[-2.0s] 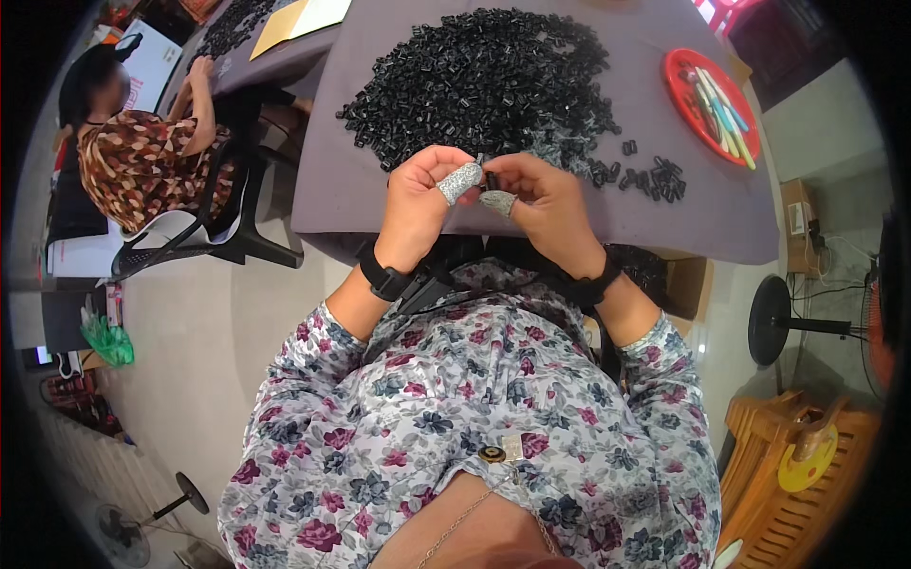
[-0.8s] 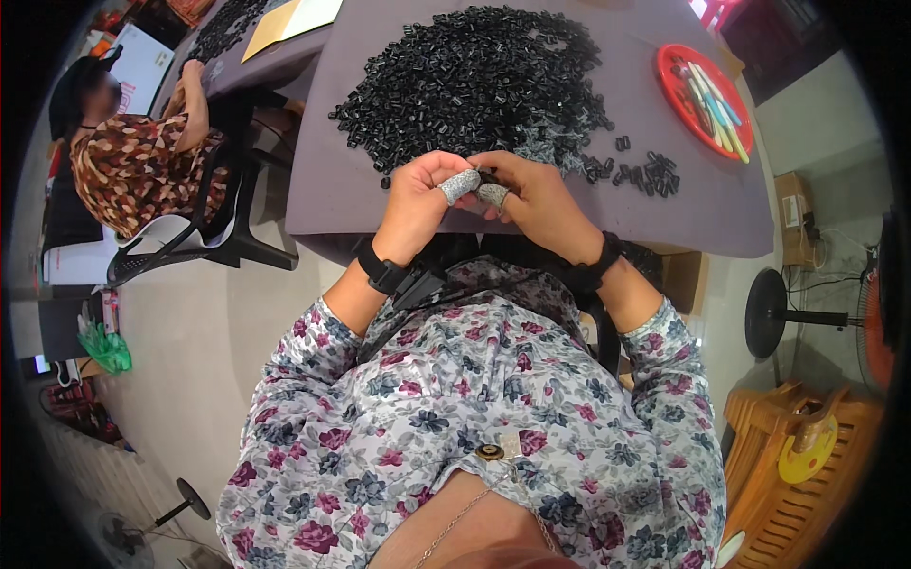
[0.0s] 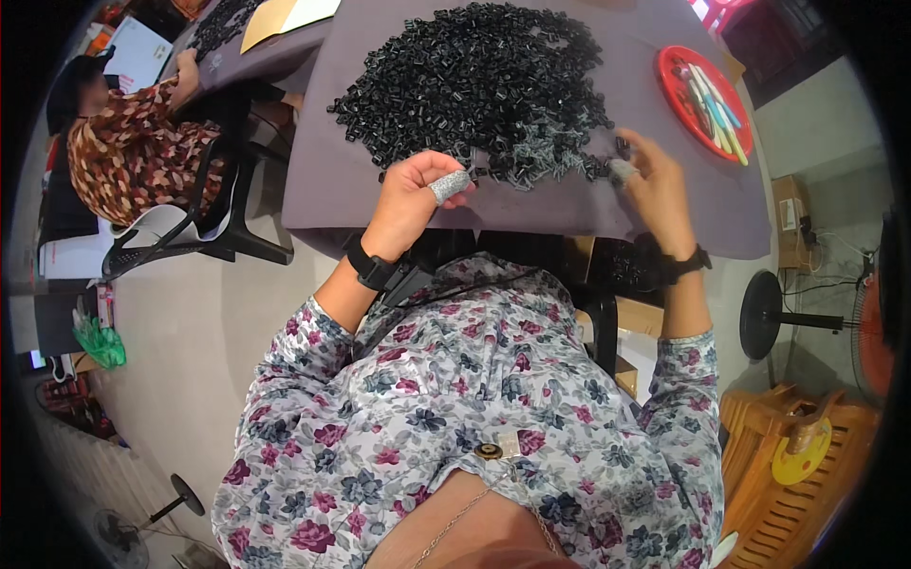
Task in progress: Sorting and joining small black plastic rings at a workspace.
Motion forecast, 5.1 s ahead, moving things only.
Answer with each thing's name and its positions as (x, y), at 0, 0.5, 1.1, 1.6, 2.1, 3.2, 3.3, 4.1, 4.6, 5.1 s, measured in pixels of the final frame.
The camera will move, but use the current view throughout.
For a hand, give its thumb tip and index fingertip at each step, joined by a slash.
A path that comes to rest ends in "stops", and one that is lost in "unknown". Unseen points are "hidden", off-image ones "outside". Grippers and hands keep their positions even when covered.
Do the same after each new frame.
small black plastic ring: (574, 153) (641, 139) stops
right hand: (620, 166)/(619, 136) (542, 190)/(536, 178) (522, 176)/(507, 163) (519, 170)/(505, 160) (502, 176)/(489, 171) (518, 170)/(505, 157) (514, 168)/(500, 154) (524, 160)/(517, 153) (525, 149)/(511, 136) (500, 157)/(496, 143)

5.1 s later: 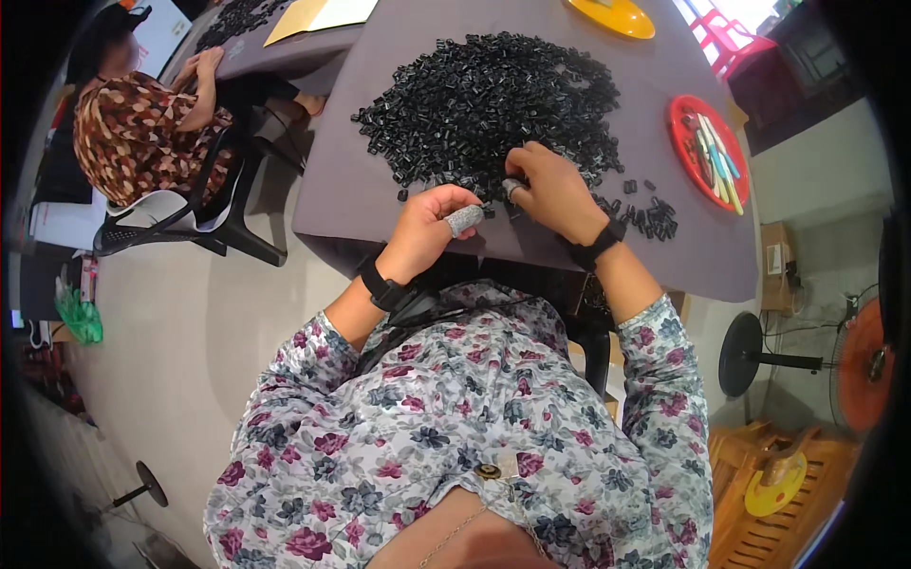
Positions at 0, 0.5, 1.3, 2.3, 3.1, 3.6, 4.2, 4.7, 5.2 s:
small black plastic ring: (488, 212) (490, 210) (489, 210) (506, 209) (506, 213) (508, 217) (509, 212) (508, 217) (509, 221)
left hand: (470, 214)/(479, 205) (472, 212)/(480, 203) (471, 209)/(479, 202) (489, 214)/(497, 209) (490, 219)/(500, 211) (492, 221)/(502, 216) stops
right hand: (517, 186)/(515, 172) (532, 175)/(523, 163) (531, 191)/(521, 181) (530, 211)/(511, 195) (534, 223)/(509, 204) (532, 230)/(506, 207) (525, 214)/(518, 203) (523, 217)/(516, 210) (525, 224)/(517, 218)

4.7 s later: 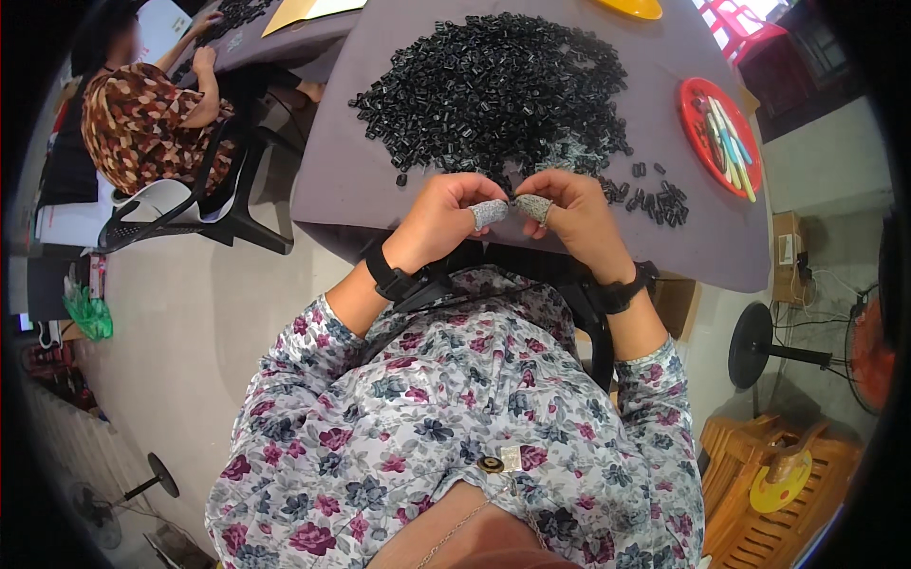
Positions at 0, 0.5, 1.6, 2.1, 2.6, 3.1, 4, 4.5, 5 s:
left hand: (498, 208)/(506, 204) (497, 211)/(507, 208) (496, 209)/(512, 204) (491, 209)/(512, 199) (493, 209)/(512, 194) (485, 219)/(514, 196) (470, 220)/(507, 206) (484, 225)/(511, 219) (499, 242)/(507, 250)
right hand: (526, 202)/(518, 195) (528, 209)/(520, 204) (535, 226)/(511, 195) (524, 233)/(509, 205) (525, 233)/(507, 193) (521, 238)/(504, 197) (515, 235)/(519, 211) (517, 240)/(521, 216) (517, 267)/(524, 248)

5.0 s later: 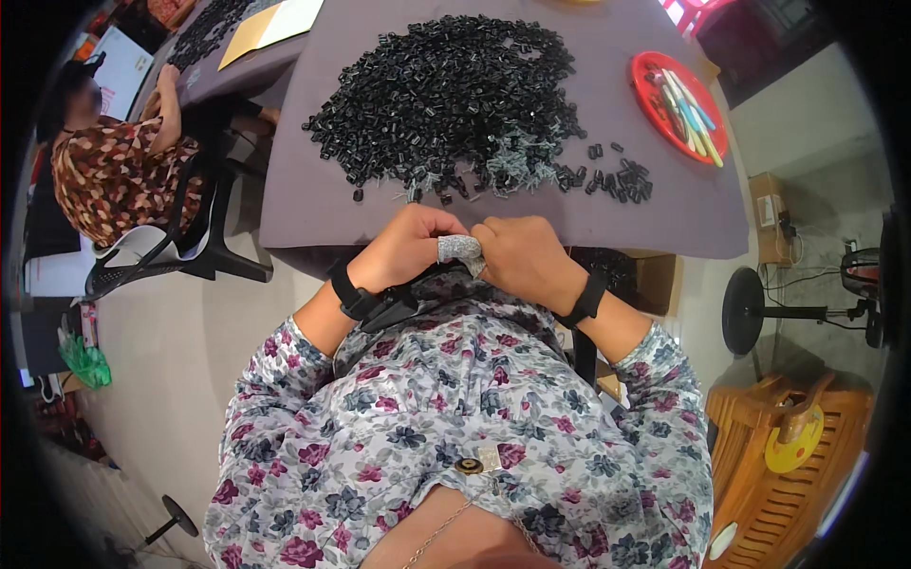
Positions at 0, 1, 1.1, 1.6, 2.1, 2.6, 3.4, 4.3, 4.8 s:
left hand: (460, 244)/(469, 251) (468, 255)/(480, 261) (470, 256)/(481, 261) (438, 198)/(465, 180) (425, 194)/(448, 179) (417, 196)/(445, 179) (406, 197)/(432, 179) (392, 200)/(414, 181) (403, 216)/(426, 198)
right hand: (482, 266)/(486, 246) (488, 265)/(497, 250) (489, 267)/(498, 252) (589, 171)/(588, 160) (598, 179)/(596, 162) (597, 180)/(597, 168) (598, 183)/(594, 168) (591, 190)/(585, 170) (583, 188)/(584, 176)

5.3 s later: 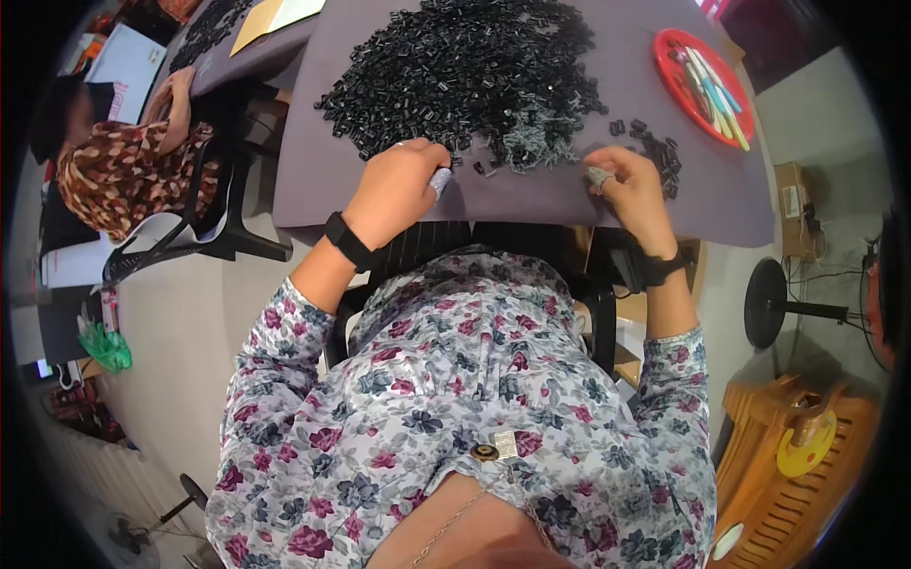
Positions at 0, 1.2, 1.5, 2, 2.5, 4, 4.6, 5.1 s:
left hand: (427, 181)/(443, 165) (463, 194)/(478, 185) (467, 193)/(482, 184) (472, 201)/(482, 194) (442, 184)/(451, 177) (455, 181)/(464, 174) stops
right hand: (597, 179)/(586, 165) (494, 196)/(487, 180) (503, 200)/(492, 175) (501, 212)/(485, 185) (497, 170)/(489, 150) (503, 191)/(477, 178) (499, 195)/(479, 178) (500, 188)/(482, 170)

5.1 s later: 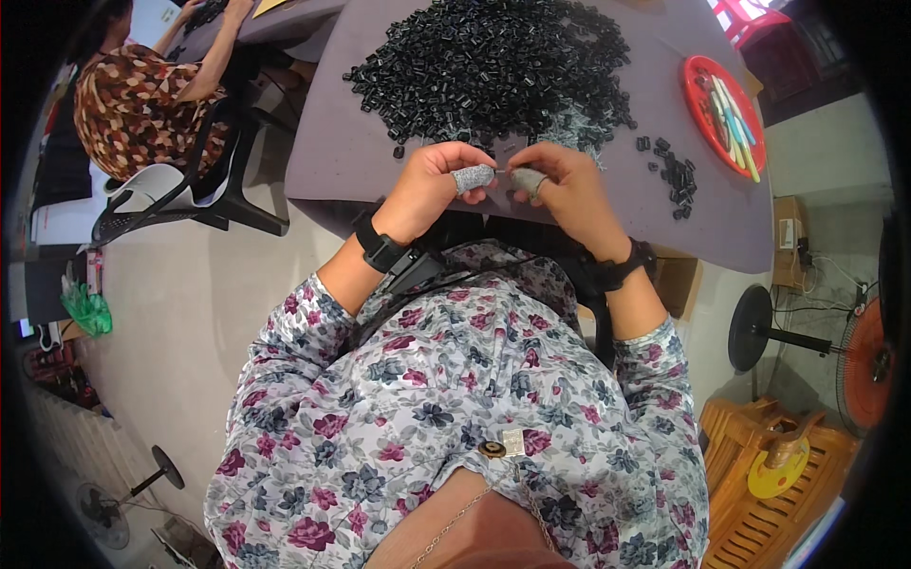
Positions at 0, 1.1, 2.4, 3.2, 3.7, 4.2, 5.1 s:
left hand: (484, 172)/(494, 166) (482, 180)/(506, 170) (496, 186)/(514, 160) (511, 202)/(528, 179) (494, 168)/(516, 162) (473, 168)/(488, 160) (466, 114)/(487, 103)
right hand: (527, 183)/(511, 163) (519, 183)/(513, 173) (523, 206)/(512, 175) (530, 223)/(545, 211) (575, 183)/(577, 168) (537, 183)/(526, 168) (530, 193)/(530, 176)

